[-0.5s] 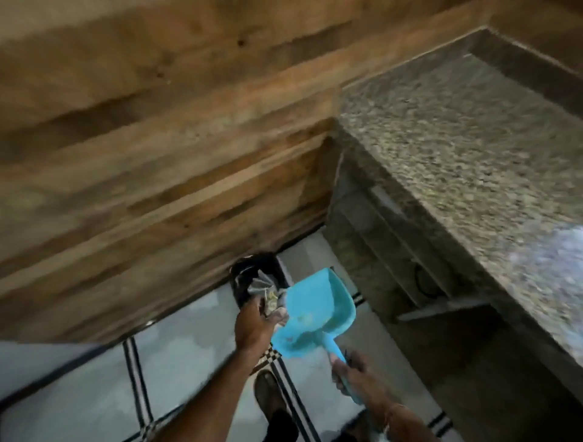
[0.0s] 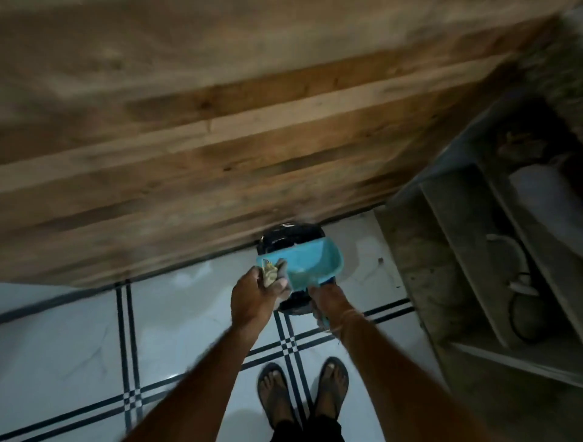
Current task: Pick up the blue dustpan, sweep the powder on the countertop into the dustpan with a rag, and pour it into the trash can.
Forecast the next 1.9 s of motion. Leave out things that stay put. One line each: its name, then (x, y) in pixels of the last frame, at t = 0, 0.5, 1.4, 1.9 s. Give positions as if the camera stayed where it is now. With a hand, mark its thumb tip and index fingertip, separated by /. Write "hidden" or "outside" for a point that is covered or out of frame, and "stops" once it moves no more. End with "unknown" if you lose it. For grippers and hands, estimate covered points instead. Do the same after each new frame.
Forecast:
yellowish checked rag: (271, 274) (272, 285) (326, 297) outside
left hand: (285, 278)/(272, 280) (283, 286)/(273, 292) (329, 284)/(325, 291) outside
right hand: (310, 289)/(308, 294) (309, 299)/(307, 300) (338, 281)/(317, 280) outside

